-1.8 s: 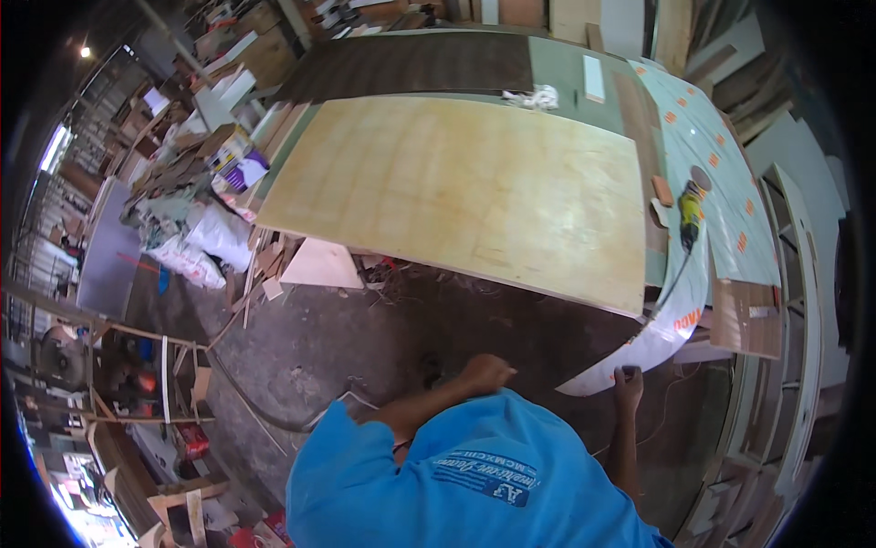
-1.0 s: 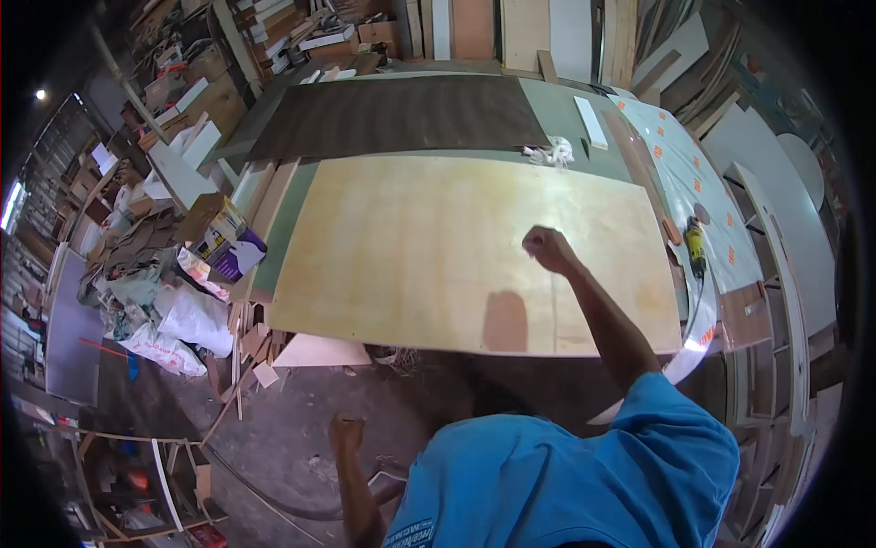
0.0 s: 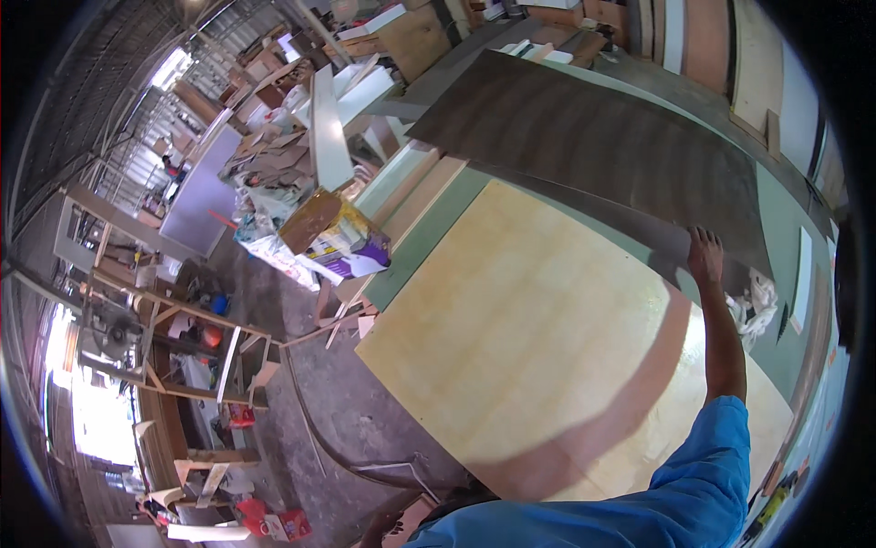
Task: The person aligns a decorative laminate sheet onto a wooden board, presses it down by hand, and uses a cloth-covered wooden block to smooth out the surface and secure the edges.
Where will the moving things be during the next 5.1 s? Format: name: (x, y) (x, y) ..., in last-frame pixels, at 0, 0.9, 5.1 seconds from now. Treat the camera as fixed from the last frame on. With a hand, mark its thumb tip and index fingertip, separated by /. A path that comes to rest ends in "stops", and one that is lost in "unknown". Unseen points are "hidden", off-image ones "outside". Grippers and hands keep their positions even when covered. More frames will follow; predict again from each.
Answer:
marble-patterned laminate sheet with dark backing: (609, 148) (776, 91) (616, 341)
left hand: (404, 511)/(403, 516) (354, 298)/(326, 265) (580, 67)/outside

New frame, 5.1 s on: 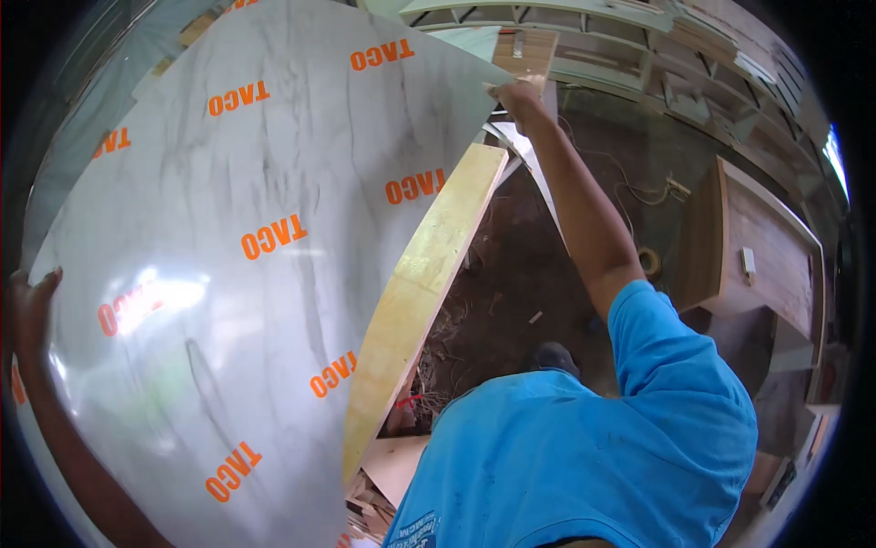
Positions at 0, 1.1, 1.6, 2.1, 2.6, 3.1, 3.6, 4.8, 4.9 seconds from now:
marble-patterned laminate sheet with dark backing: (239, 267) (304, 200) (295, 193) (298, 190) (303, 185) (310, 182) (310, 181) (278, 262) (284, 235)
left hand: (74, 262)/(45, 270) (96, 184)/(82, 175) (88, 181)/(76, 166) (93, 175)/(83, 166) (93, 183)/(82, 170) (98, 182)/(86, 170) (103, 184)/(84, 178) (107, 178)/(95, 175) (106, 177)/(91, 173)
right hand: (501, 85)/(510, 89) (496, 141)/(502, 145) (495, 141)/(501, 144) (496, 141)/(502, 144) (499, 140)/(503, 142) (500, 137)/(504, 139) (500, 139)/(504, 139) (435, 254)/(434, 276) (416, 280)/(416, 299)

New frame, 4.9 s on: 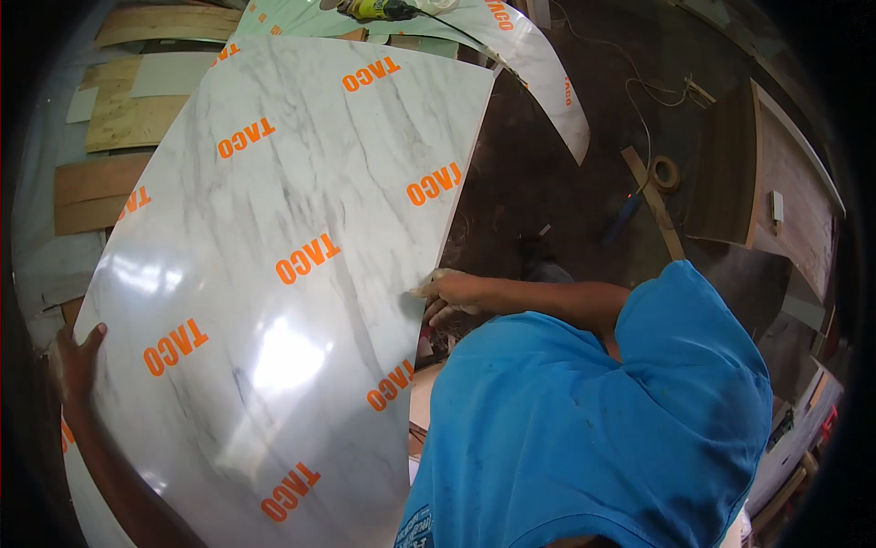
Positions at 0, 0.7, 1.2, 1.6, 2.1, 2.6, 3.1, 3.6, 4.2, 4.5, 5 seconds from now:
marble-patterned laminate sheet with dark backing: (274, 295) (256, 369) (264, 358) (264, 374) (262, 407) (266, 433) (269, 422) (271, 425) (275, 431) (324, 338) (341, 308)
left hand: (93, 325)/(78, 324) (102, 325)/(78, 329) (105, 326)/(83, 328) (110, 340)/(88, 333) (105, 357)/(78, 342) (107, 362)/(79, 340) (99, 367)/(69, 355) (102, 358)/(79, 348) (102, 364)/(74, 354) (153, 332)/(129, 323) (165, 318)/(147, 319)
right hand: (415, 286)/(419, 294) (399, 367)/(400, 368) (400, 360)/(402, 361) (403, 364)/(406, 368) (408, 359)/(412, 361) (418, 351)/(418, 351) (412, 357)/(418, 359) (421, 356)/(425, 358) (424, 359)/(429, 362) (467, 337)/(467, 340) (468, 334)/(469, 341)

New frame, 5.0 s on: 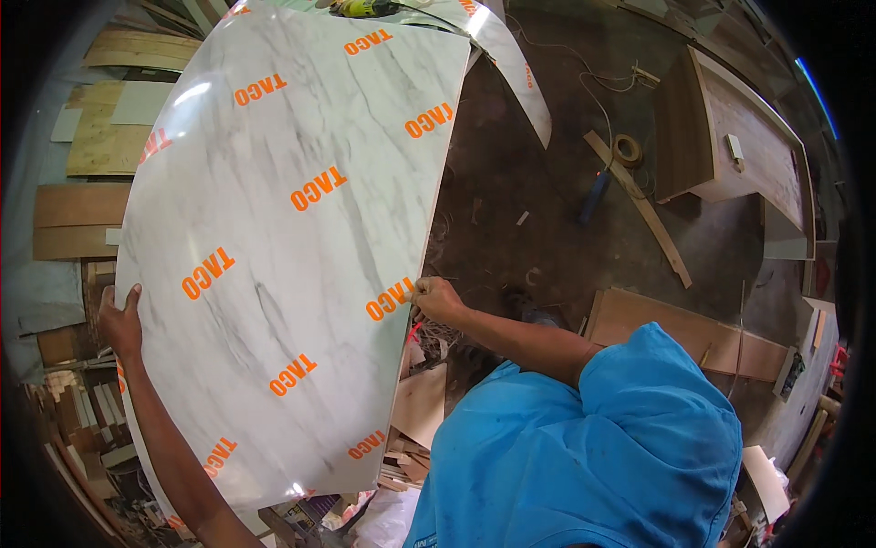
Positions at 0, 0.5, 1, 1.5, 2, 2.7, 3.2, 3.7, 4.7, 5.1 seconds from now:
marble-patterned laminate sheet with dark backing: (281, 267) (278, 260) (282, 222) (279, 194) (292, 174) (330, 212) (329, 255) (316, 265) (393, 265) (393, 265)
left hand: (133, 285)/(118, 289) (131, 296)/(109, 298) (141, 292)/(125, 293) (135, 293)/(124, 297) (142, 303)/(131, 305) (190, 287)/(176, 289) (237, 273)/(224, 276) (235, 265)/(224, 270) (251, 406)/(252, 428) (343, 482)/(353, 507)
right hand: (408, 294)/(410, 302) (418, 282)/(427, 281) (457, 78)/(462, 85) (464, 74)/(468, 78) (461, 78)/(463, 81) (501, 35)/(506, 33) (467, 18)/(470, 19) (412, 21)/(415, 22) (243, 337)/(221, 331) (240, 357)/(220, 352)

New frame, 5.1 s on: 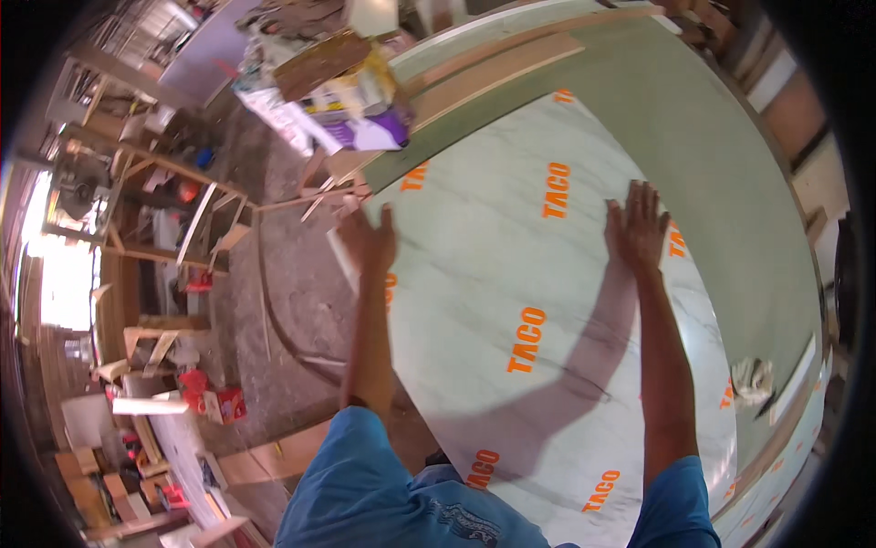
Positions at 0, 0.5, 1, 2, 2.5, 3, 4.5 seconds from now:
white cloth rag: (751, 379) (751, 379) (751, 379) (751, 379) (751, 379) (751, 379) (539, 440)
small reddish wooden block: (694, 535) (694, 535) (694, 535) (694, 535) (694, 535) (738, 486) outside
left hand: (381, 211)/(346, 201) (412, 235)/(387, 232) (413, 296)/(396, 298) (451, 406)/(456, 416) (455, 472)/(450, 477) (431, 512)/(426, 516) (481, 531)/(497, 515)
right hand: (608, 204)/(633, 180) (713, 376)/(735, 376) outside outside outside (734, 478)/(739, 482) outside

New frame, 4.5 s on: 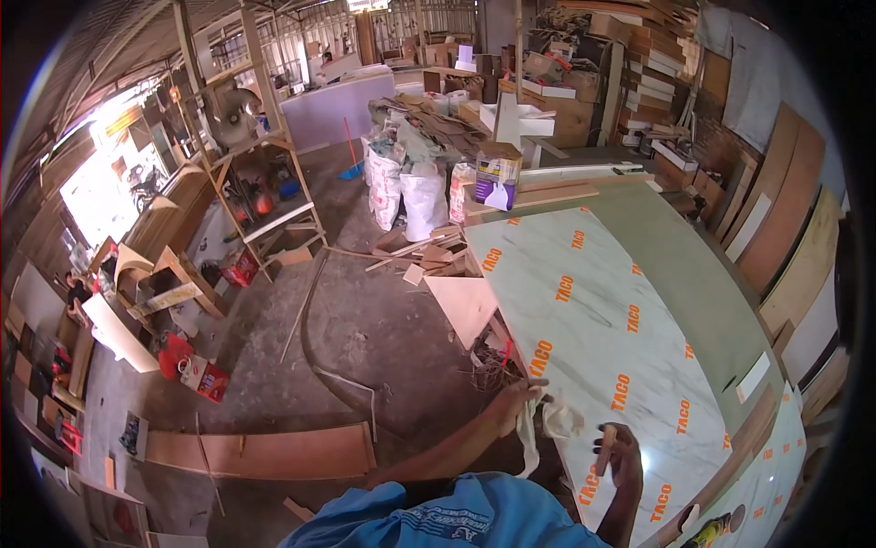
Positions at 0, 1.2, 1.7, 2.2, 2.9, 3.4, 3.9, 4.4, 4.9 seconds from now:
white cloth rag: (546, 421) (540, 428) (534, 417) (531, 420) (520, 402) (522, 409) (518, 390) (563, 378) (560, 402)
small reddish wooden block: (605, 449) (625, 453) (625, 453) (625, 453) (612, 452) (618, 394) (585, 409) (586, 390) (600, 387)
left hand: (539, 389)/(547, 384) (552, 425)/(555, 428) (545, 412)/(550, 410) (544, 401)/(543, 400) (558, 388)/(559, 385) (578, 402)/(575, 403) (575, 387)/(567, 390) (614, 445)/(607, 425) (599, 393)/(582, 380)
right hand: (610, 446)/(609, 427) (570, 431)/(563, 418) (576, 412)/(567, 423) (589, 402)/(586, 405) (613, 456)/(624, 456) (610, 398)/(615, 390) (584, 406)/(585, 401) (585, 405)/(585, 391) (597, 397)/(590, 381)

